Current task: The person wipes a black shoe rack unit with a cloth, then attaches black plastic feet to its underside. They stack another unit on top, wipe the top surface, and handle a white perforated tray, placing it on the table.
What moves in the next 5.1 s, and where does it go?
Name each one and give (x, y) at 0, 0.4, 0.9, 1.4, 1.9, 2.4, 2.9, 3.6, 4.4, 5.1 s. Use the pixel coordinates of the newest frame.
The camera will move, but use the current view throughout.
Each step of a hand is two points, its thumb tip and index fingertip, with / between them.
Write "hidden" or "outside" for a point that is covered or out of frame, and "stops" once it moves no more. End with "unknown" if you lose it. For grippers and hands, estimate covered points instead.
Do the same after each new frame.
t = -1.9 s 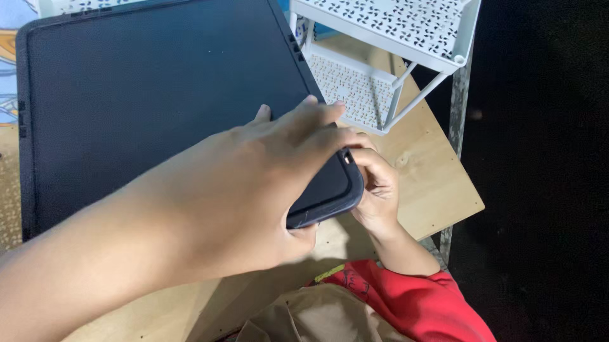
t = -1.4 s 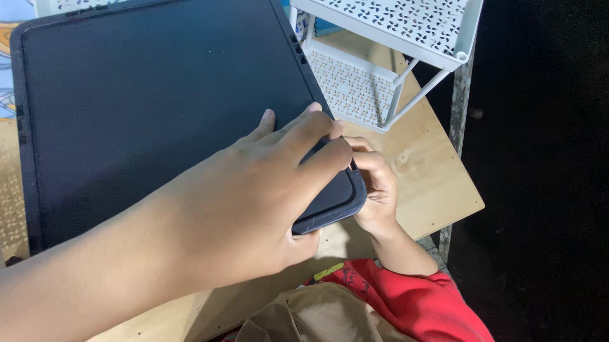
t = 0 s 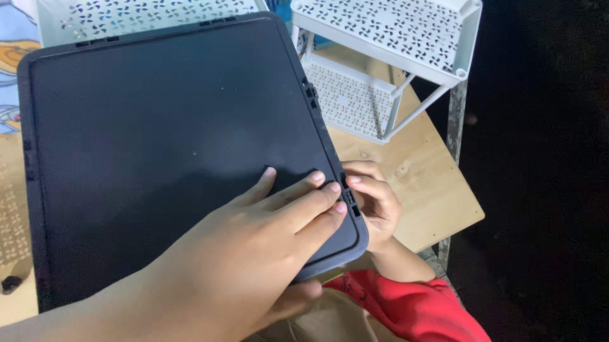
black tiered shoe rack: (194, 154) (190, 160) (192, 162) (189, 167) (188, 168) (188, 175) (187, 175) (189, 177) (200, 174) (198, 178)
left hand: (319, 300)/(338, 215) (286, 172)/(300, 127) (314, 64)/(300, 70) (312, 64)/(294, 77) (310, 67)/(299, 74) (316, 78)/(313, 79) (309, 74)/(305, 71) (313, 78)/(308, 78) (310, 72)/(314, 44) (65, 253)/outside
right hand: (334, 211)/(351, 179) (352, 146)/(354, 104) (323, 122)/(317, 97) (319, 123)/(313, 103) (314, 124)/(310, 105) (327, 131)/(316, 101) (320, 116)/(299, 106) (319, 118)/(300, 104) (312, 121)/(301, 101) (310, 125)/(302, 109)

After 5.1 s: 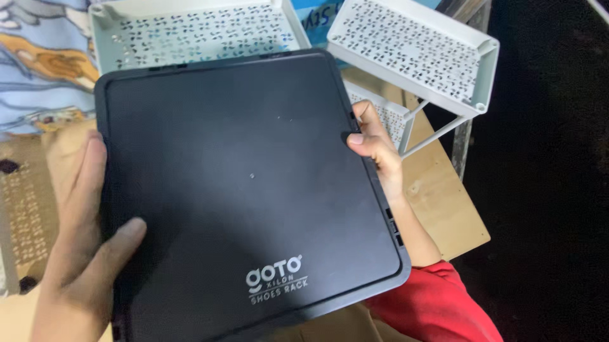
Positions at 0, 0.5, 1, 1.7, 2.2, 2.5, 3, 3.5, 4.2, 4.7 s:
purple cloth: hidden hidden hidden (346, 196) (346, 197) (345, 197) (377, 200) (414, 294) outside (250, 272)
left hand: (144, 230)/(97, 139) (151, 264)/(100, 165) outside/(105, 290) (358, 235)/(359, 205) (352, 230)/(345, 196) (351, 232)/(346, 197) (372, 252)/(376, 219) (390, 304)/(376, 263) outside/(280, 329) outside/(120, 326)
right hand: (357, 137)/(348, 124) (355, 141)/(344, 131) (403, 157)/(377, 138) (371, 213)/(368, 193) (353, 207)/(356, 190) (352, 204)/(354, 193) (381, 195)/(375, 189) (426, 269)/(411, 264) outside (291, 340)/(239, 262)

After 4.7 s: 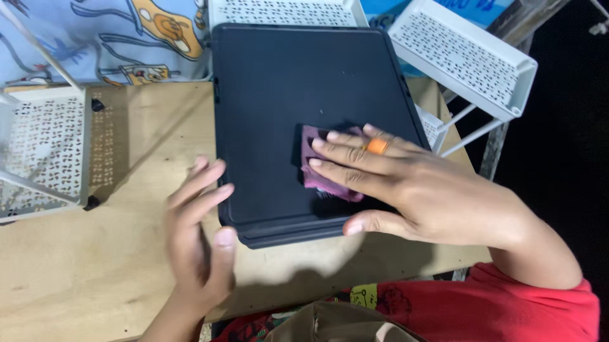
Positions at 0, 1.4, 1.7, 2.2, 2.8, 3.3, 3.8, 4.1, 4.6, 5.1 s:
black tiered shoe rack: (321, 123) (316, 118) (319, 120) (314, 115) (314, 115) (316, 113) (322, 119) (309, 111) (321, 114) (313, 123)
purple cloth: (333, 163) (334, 57) (346, 58) (361, 93) (322, 95) (249, 30) (241, 25) (232, 67) (254, 203) (379, 190)
left hand: (225, 228)/(224, 193) (245, 251)/(251, 205) (255, 256)/(247, 205) (250, 253)/(245, 211) (249, 246)/(246, 205) (255, 248)/(254, 205) (263, 246)/(257, 203) (256, 234)/(190, 171) (260, 233)/(183, 174) (239, 241)/(237, 205)
right hand: (350, 231)/(316, 167) (360, 83)/(313, 66) (356, 91)/(327, 73) (409, 118)/(345, 106) (364, 120)/(302, 115) (291, 50)/(227, 38) (277, 45)/(214, 27) (280, 86)/(206, 82) (321, 221)/(237, 232) (419, 211)/(375, 210)

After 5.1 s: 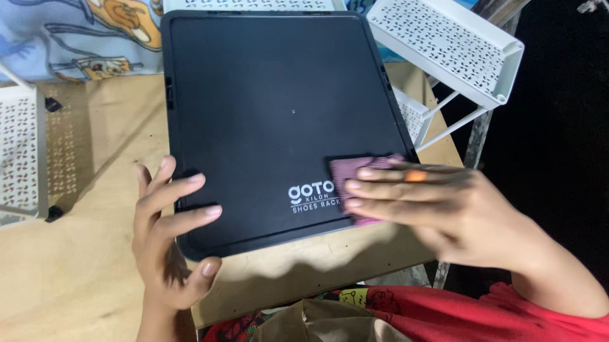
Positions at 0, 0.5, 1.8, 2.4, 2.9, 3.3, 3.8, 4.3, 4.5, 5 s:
purple cloth: (367, 190) (351, 87) (269, 28) (342, 175) (329, 24) (363, 80) (366, 198) (226, 226) (223, 214) (179, 27)
left hand: (217, 254)/(215, 213) (212, 269)/(209, 220) (225, 263)/(224, 217) (231, 271)/(224, 224) (239, 273)/(229, 226) (238, 266)/(224, 221) (235, 273)/(225, 221) (239, 271)/(166, 202) (230, 268)/(165, 206) (223, 265)/(195, 227)
right hand: (410, 210)/(364, 212) (391, 105)/(342, 97) (319, 47)/(250, 48) (388, 209)/(319, 190) (369, 49)/(311, 36) (403, 109)/(346, 101) (420, 240)/(353, 220) (307, 247)/(211, 262) (292, 213)/(206, 253) (247, 48)/(158, 48)

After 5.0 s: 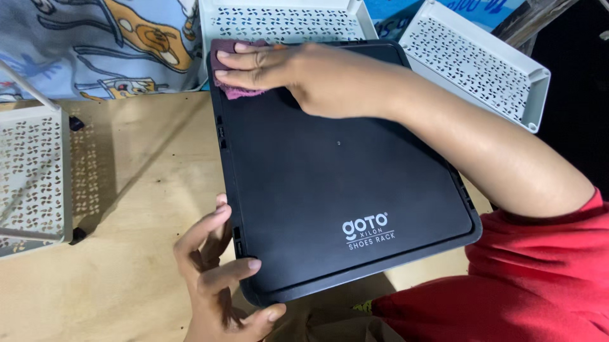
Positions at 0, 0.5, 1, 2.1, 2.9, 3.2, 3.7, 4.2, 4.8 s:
black tiered shoe rack: (339, 153) (327, 156) (334, 165) (300, 171) (160, 186) (127, 165) (115, 149) (136, 133) (102, 84)
purple cloth: (241, 68) (324, 180) (520, 245) (369, 287) (293, 291) (267, 265) (272, 251) (274, 244) (250, 209)
left hand: (281, 299)/(251, 260) (279, 310)/(245, 261) (238, 278)/(195, 230) (213, 306)/(213, 288) (92, 336)/(107, 323) (68, 310)/(83, 292) (65, 288)/(36, 277) (114, 258)/(60, 255) (105, 217)/(44, 210)
right hand: (299, 86)/(221, 87) (378, 195)/(313, 200) (550, 245)/(528, 220) (361, 243)/(355, 239) (268, 261)/(259, 256) (248, 238)/(240, 232) (268, 221)/(259, 213) (260, 221)/(256, 208) (236, 182)/(233, 174)

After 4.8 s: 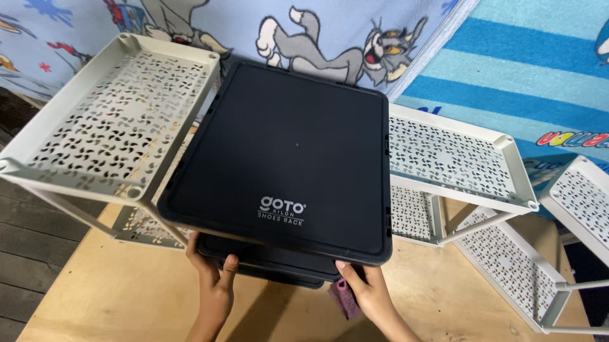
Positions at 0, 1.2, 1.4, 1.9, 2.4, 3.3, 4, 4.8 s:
black tiered shoe rack: (290, 166) (274, 199) stops
purple cloth: (345, 297) (342, 283) (328, 312) outside outside (209, 324) outside outside
white perforated tray rack with black feet: (122, 138) (122, 138) (122, 138) (122, 138) (122, 138) (123, 194) (133, 256) (203, 340)
left hand: (233, 254)/(197, 230) (239, 231)/(201, 204) (215, 263)/(185, 237) (132, 326)/(113, 306) (81, 286)/(36, 264) (94, 270)/(76, 253) outside outside
right hand: (342, 264)/(339, 253) (344, 250)/(361, 215) (328, 278)/(325, 251) (252, 338)/(239, 322) (211, 314)/(204, 267) (190, 292)/(189, 284) outside/(224, 330) outside

